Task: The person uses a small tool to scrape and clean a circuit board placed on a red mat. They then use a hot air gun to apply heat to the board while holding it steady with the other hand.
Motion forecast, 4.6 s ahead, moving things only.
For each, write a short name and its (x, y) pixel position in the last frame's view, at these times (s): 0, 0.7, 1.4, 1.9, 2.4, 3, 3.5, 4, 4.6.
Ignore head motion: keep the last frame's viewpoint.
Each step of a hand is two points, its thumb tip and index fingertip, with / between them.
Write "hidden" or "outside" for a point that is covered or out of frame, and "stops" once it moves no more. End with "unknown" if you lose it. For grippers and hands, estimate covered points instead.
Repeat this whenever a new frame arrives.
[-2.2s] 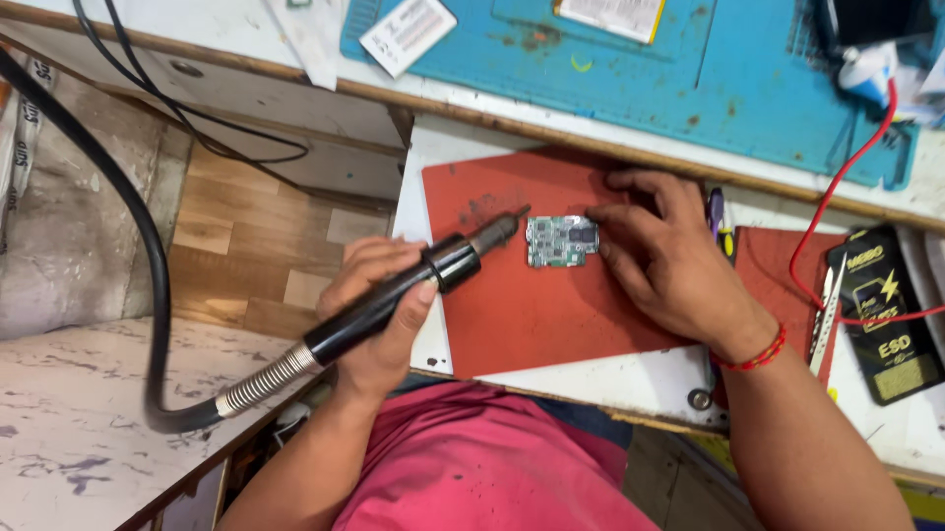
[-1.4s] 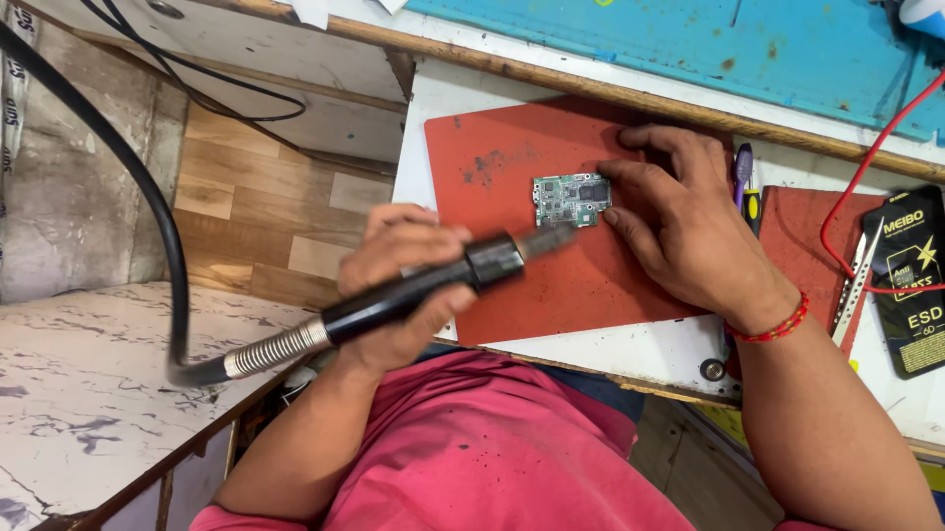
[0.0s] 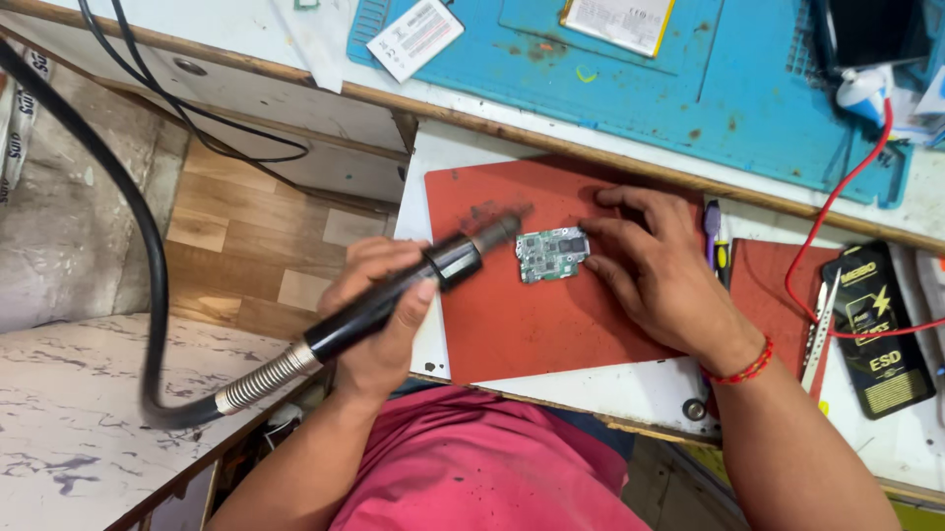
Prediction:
black hot air gun: (387, 301) (398, 313) (396, 333) (419, 345) (418, 339) (387, 308) (391, 312) (390, 310) (400, 319)
left hand: (445, 296)/(429, 265) (450, 300)/(434, 270) (441, 311)/(428, 281) (471, 327)/(454, 292) (470, 322)/(453, 291) (441, 291)/(420, 266) (442, 294)/(423, 269) (439, 289)/(423, 268) (465, 314)/(446, 281)

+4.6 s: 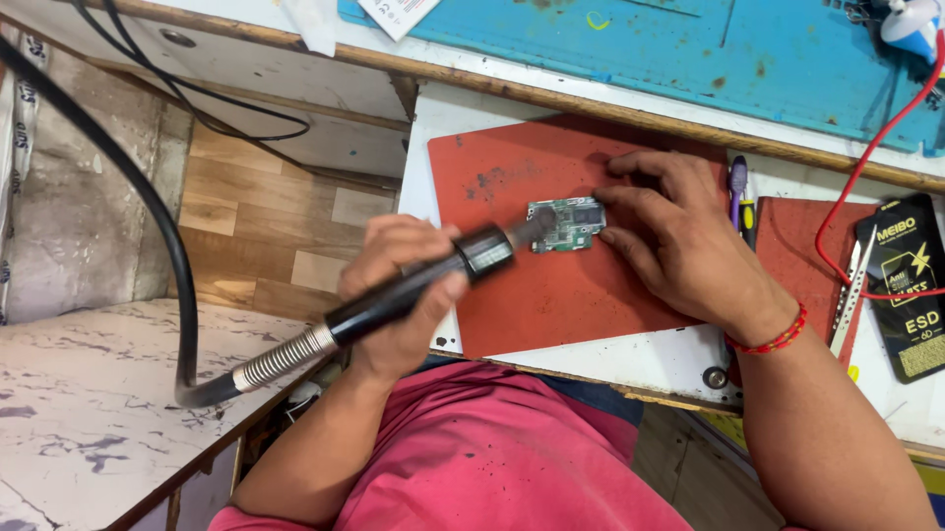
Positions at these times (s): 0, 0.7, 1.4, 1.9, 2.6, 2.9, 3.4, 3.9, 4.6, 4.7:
black hot air gun: (408, 292) (410, 288) (405, 301) (425, 303) (424, 304) (426, 293) (427, 299) (409, 306) (422, 298) (427, 311)
small green circuit board: (567, 223) (556, 239) (571, 219) (577, 214) (578, 212) (575, 229) (573, 228) (581, 213) (572, 233) (574, 230)
left hand: (473, 286)/(453, 252) (474, 280)/(450, 249) (455, 274)/(438, 255) (476, 286)/(456, 256) (477, 283)/(456, 253) (484, 278)/(463, 251) (487, 295)/(469, 267) (469, 291)/(451, 266) (490, 295)/(469, 261) (484, 297)/(464, 263)
right hand: (609, 236)/(602, 193) (597, 249)/(589, 208) (615, 233)/(607, 186) (615, 233)/(609, 182) (618, 231)/(612, 189) (614, 241)/(605, 200) (613, 238)/(606, 199) (625, 227)/(617, 183) (616, 244)/(607, 200) (614, 245)/(605, 201)

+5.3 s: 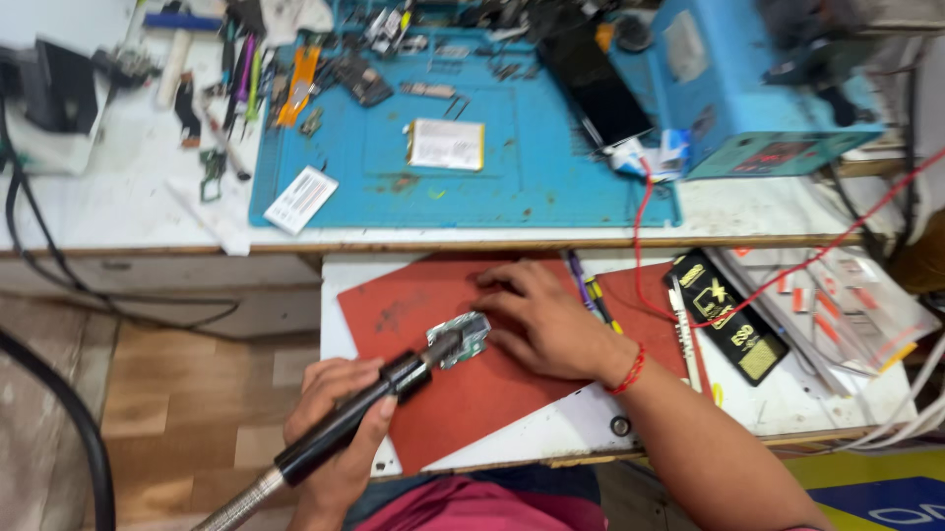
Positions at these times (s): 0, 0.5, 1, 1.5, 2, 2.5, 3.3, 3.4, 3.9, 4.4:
black hot air gun: (354, 413) (373, 411) (369, 407) (376, 406) (372, 411) (354, 423) (366, 417) (369, 426) (336, 412) (299, 437)
small green circuit board: (458, 338) (474, 336) (500, 340) (500, 340) (500, 340) (475, 346) (510, 346) (510, 346) (510, 346) (475, 332)
left hand: (394, 401)/(378, 379) (391, 409)/(378, 387) (373, 409)/(358, 391) (381, 408)/(369, 389) (379, 413)/(368, 393) (356, 416)/(355, 400) (363, 415)/(354, 399) (366, 419)/(354, 402) (333, 411)/(328, 391) (313, 436)/(317, 413)
right hand: (495, 340)/(475, 306) (499, 346)/(482, 309) (607, 336)/(490, 267) (564, 323)/(462, 292) (586, 307)/(458, 286) (488, 343)/(483, 325) (556, 326)/(749, 283) (576, 340)/(795, 330) (499, 337)/(488, 299) (500, 344)/(477, 306)

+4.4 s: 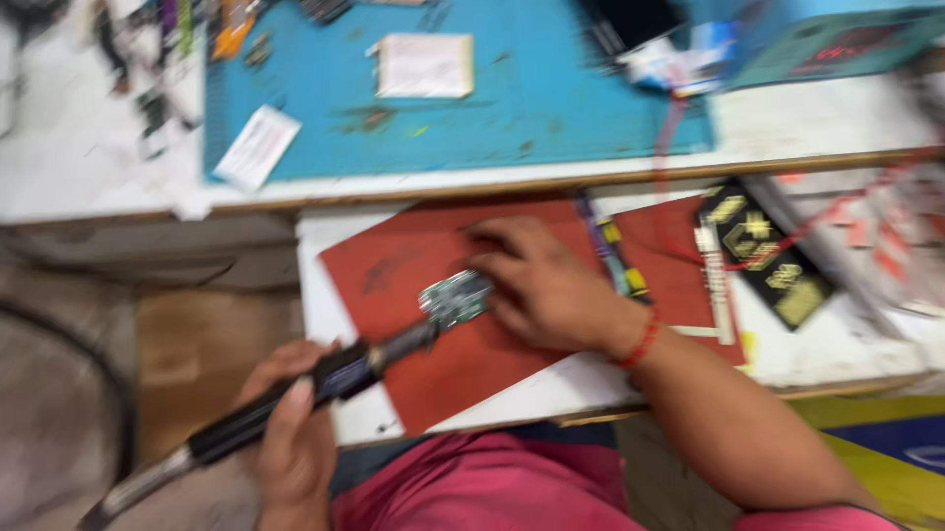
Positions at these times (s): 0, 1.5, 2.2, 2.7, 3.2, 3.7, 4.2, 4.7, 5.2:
black hot air gun: (289, 401) (332, 405) (335, 399) (322, 406) (326, 426) (322, 425) (314, 423) (285, 412) (295, 400)
small green circuit board: (455, 298) (447, 303) (453, 302) (448, 293) (439, 300) stops
left hand: (304, 399)/(307, 376) (372, 389)/(360, 369) (374, 378)/(362, 359) (356, 386)/(346, 370) (379, 400)/(359, 379) (372, 402)/(354, 380) (362, 394)/(344, 373) (321, 374)/(312, 359) (342, 370)/(319, 351)
right hand: (496, 300)/(468, 260) (488, 309)/(472, 273) (492, 290)/(578, 181) (483, 294)/(462, 257) (483, 301)/(455, 266) (482, 299)/(461, 262) stops

